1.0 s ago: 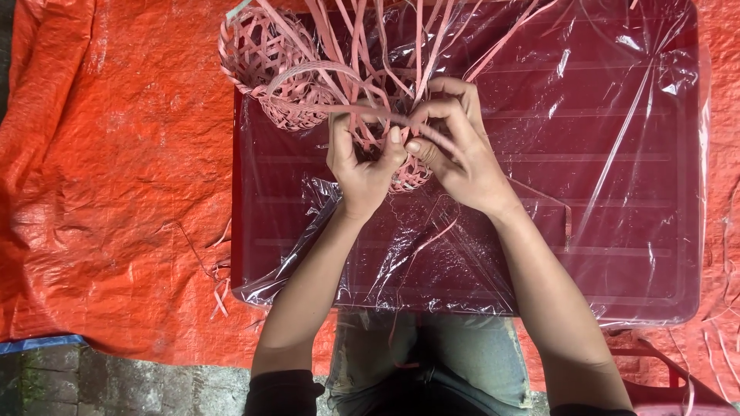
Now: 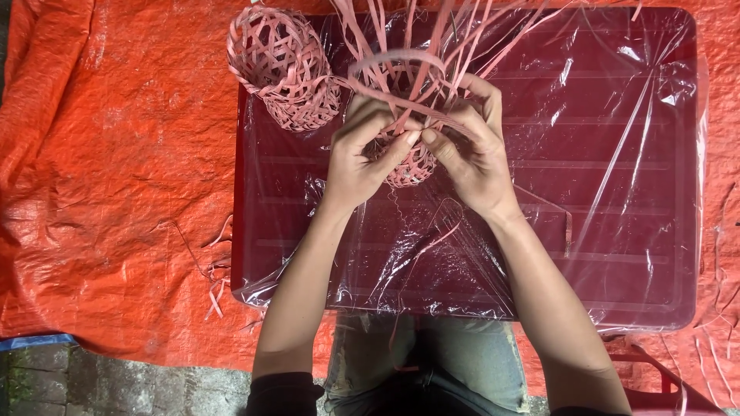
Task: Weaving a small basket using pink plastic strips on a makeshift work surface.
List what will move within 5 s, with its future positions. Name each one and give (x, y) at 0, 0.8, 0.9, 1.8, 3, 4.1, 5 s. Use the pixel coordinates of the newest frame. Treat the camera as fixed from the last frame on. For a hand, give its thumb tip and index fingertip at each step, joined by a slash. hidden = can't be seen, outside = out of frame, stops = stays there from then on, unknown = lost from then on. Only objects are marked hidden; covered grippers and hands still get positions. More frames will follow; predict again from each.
unfinished pink woven basket with loose strips: (405, 136) (402, 138) (402, 139) (402, 141) (401, 133) (396, 119) (388, 109)
left hand: (412, 137)/(414, 125) (411, 142)/(414, 125) (410, 142)/(412, 133) (407, 150)/(415, 134) (404, 134)/(395, 129) (388, 126)/(385, 124) (376, 120)/(354, 77)
right hand: (425, 137)/(426, 124) (418, 145)/(425, 134) (423, 146)/(426, 139) (426, 153)/(430, 138) (413, 148)/(417, 140) (446, 139)/(448, 131) (485, 119)/(474, 124)

